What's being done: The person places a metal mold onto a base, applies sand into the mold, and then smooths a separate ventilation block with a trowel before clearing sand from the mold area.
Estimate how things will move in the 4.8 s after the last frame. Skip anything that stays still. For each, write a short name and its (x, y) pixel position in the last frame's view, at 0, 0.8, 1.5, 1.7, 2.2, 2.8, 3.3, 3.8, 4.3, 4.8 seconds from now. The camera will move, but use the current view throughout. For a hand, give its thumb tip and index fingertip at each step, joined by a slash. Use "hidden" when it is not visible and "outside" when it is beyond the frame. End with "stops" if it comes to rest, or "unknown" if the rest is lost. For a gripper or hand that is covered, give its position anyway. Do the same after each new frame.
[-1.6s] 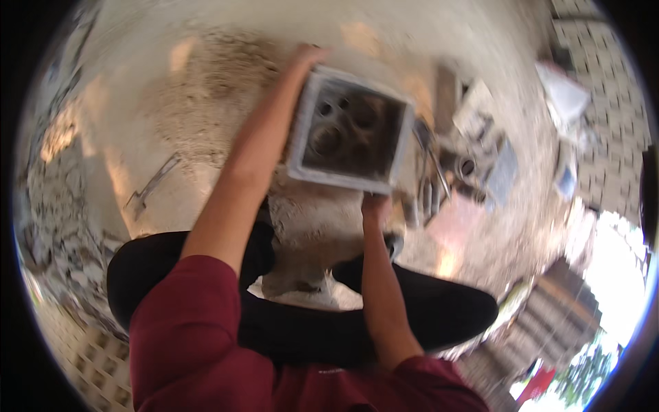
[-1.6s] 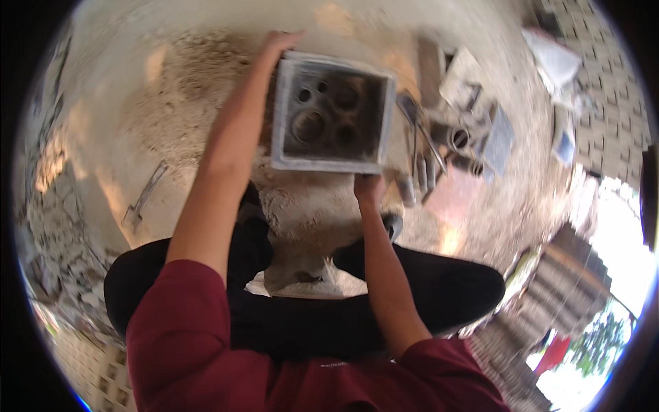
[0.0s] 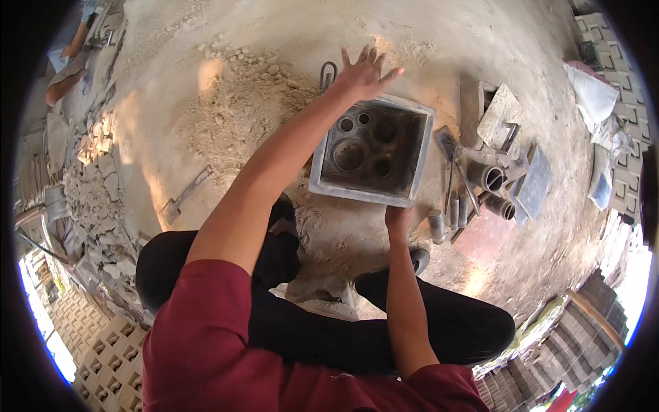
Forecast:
left hand: (397, 73)/(379, 51) (321, 64)/(310, 81) (323, 90)/(316, 106) (323, 101)/(324, 118) (317, 102)/(320, 121) (318, 99)/(317, 116) (315, 99)/(315, 116) (315, 97)/(308, 117) stops
right hand: (391, 197)/(395, 192) (392, 195)/(399, 200) (390, 192)/(392, 198) (393, 197)/(396, 197) (389, 195)/(396, 201) (385, 206)/(391, 207) (389, 194)/(396, 199) (384, 203)/(385, 208) (381, 199)/(386, 205) (390, 201)/(390, 202)

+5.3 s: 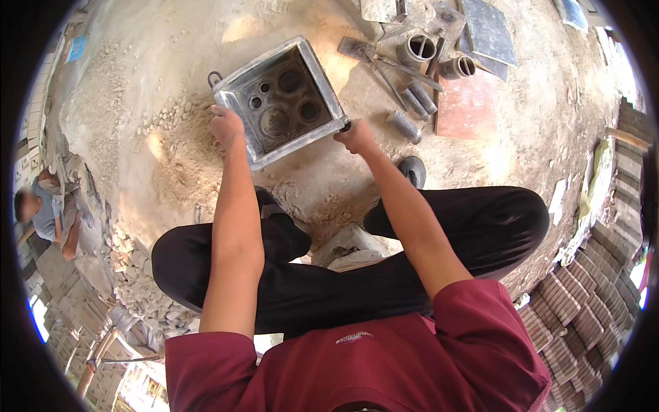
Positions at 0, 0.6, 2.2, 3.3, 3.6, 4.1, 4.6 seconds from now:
left hand: (213, 104)/(225, 118) (213, 106)/(226, 120) (219, 107)/(237, 114) (226, 111)/(246, 116) stops
right hand: (335, 137)/(345, 139) (344, 131)/(348, 127) (366, 83)/(375, 83) (235, 91)/(233, 88) (236, 89)/(233, 87) (233, 86)/(224, 90) (243, 74)/(242, 78)

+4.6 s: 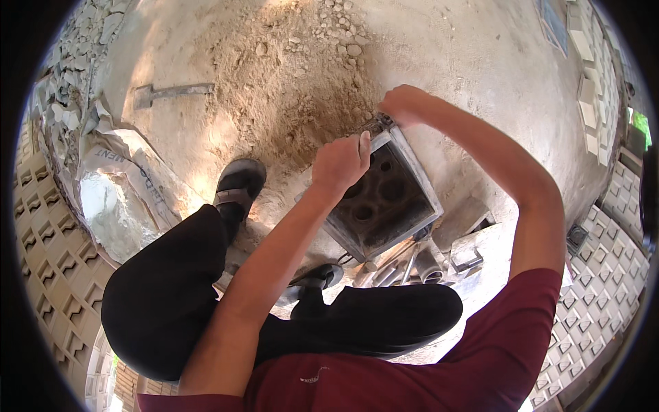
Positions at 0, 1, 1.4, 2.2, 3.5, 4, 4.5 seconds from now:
square metal mold: (378, 194) (381, 194) (376, 187) (373, 184) (379, 182) (417, 146) (436, 119)
left hand: (365, 138)/(355, 153) (365, 131)/(352, 145) (356, 131)/(335, 131) (359, 147)/(344, 136) (356, 149)/(331, 143) (404, 103)/(366, 102) (421, 87)/(387, 84)
right hand: (399, 120)/(394, 116) (411, 112)/(410, 102) (415, 216)/(411, 205) (404, 216)/(392, 208) (418, 219)/(398, 206) (458, 179)/(431, 177) (457, 146)/(450, 159)

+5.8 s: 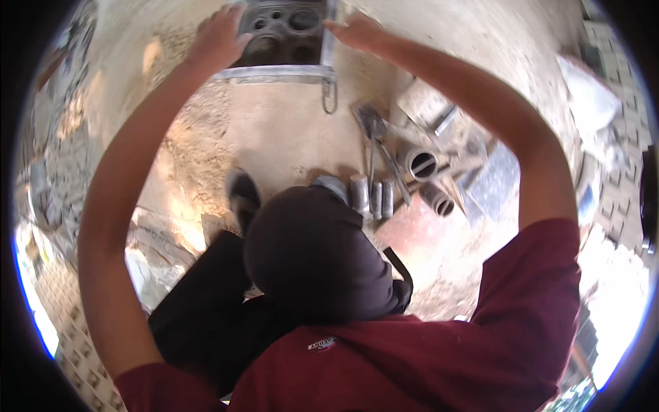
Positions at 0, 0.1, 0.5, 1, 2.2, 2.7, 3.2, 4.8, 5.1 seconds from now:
square-bladed trowel: (468, 154) (468, 154) (468, 154) (457, 139) (135, 219) (181, 269) (185, 267) (169, 268) (134, 299)
square wooden board: hidden hidden hidden hidden (245, 334) (268, 302) (246, 298) (241, 312) (196, 354)
left hand: (244, 31)/(234, 6) (250, 21)/outside (367, 56)/(373, 49) (286, 62)/(296, 52) (171, 314)/(166, 312) (277, 318)/(291, 305) (259, 321)/(263, 306) (256, 330)/(253, 336) (217, 361)/(211, 363)
right hand: (318, 23)/(344, 33) (332, 29)/(353, 32) (469, 117)/(480, 136) (440, 151)/(437, 166) (162, 228)/(169, 217) (217, 283)/(210, 262) (220, 281)/(214, 265) (201, 275)/(206, 269) (151, 293)/(160, 290)

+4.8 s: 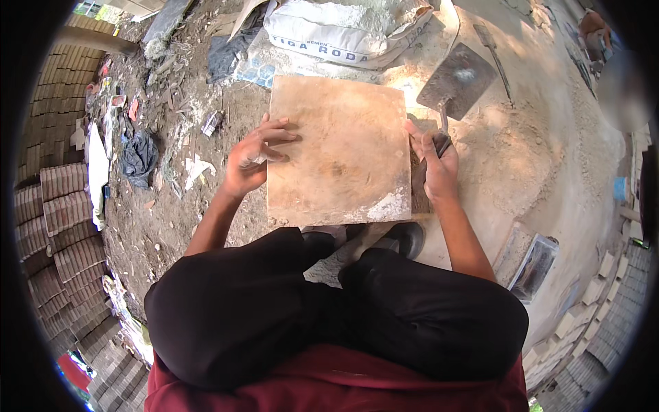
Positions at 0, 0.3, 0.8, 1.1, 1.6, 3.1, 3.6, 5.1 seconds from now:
square-bladed trowel: (453, 88) (492, 30) (433, 81) (430, 80) (423, 56) (394, 145) (389, 175) (355, 163)
square wooden board: (339, 150) (370, 53) (344, 132) (340, 133) (341, 130) (336, 128) (332, 128) (342, 122)
left hand: (290, 157)/(283, 149) (274, 59)/(272, 38) (336, 150)/(320, 109) (333, 104)/(332, 74) (279, 84)/(276, 89) (290, 80)/(289, 77) (295, 76)/(290, 73) (303, 74)/(303, 67)
right hand: (430, 135)/(421, 137) (490, 75)/(466, 74) (408, 117)/(409, 129) (400, 132)/(410, 125) (418, 106)/(427, 109) (433, 177)/(427, 162) (417, 202)/(415, 187) (378, 194)/(386, 186)

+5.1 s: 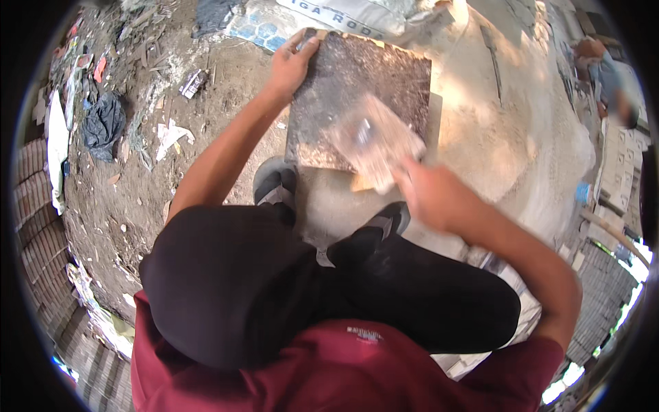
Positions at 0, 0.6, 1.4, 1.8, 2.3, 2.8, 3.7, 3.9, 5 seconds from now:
square-bladed trowel: (378, 146) (394, 135) (403, 116) (448, 71) (368, 138) (391, 171) (358, 133) (423, 177) (392, 105)
left hand: (316, 40)/(312, 32) (317, 38)/(311, 31) (318, 40)/(314, 31) (307, 37)/(298, 46) (338, 39)/(315, 52) (334, 36)/(314, 49) (336, 35)/(318, 45) (329, 25)/(318, 38) (334, 26)/(311, 48)
right hand: (402, 181)/(405, 173) (421, 165)/(423, 163) (423, 123)/(426, 131) (471, 103)/(465, 104) (413, 181)/(409, 172) (416, 201)/(414, 201) (406, 176)/(401, 165) (440, 209)/(436, 188) (410, 125)/(407, 118)

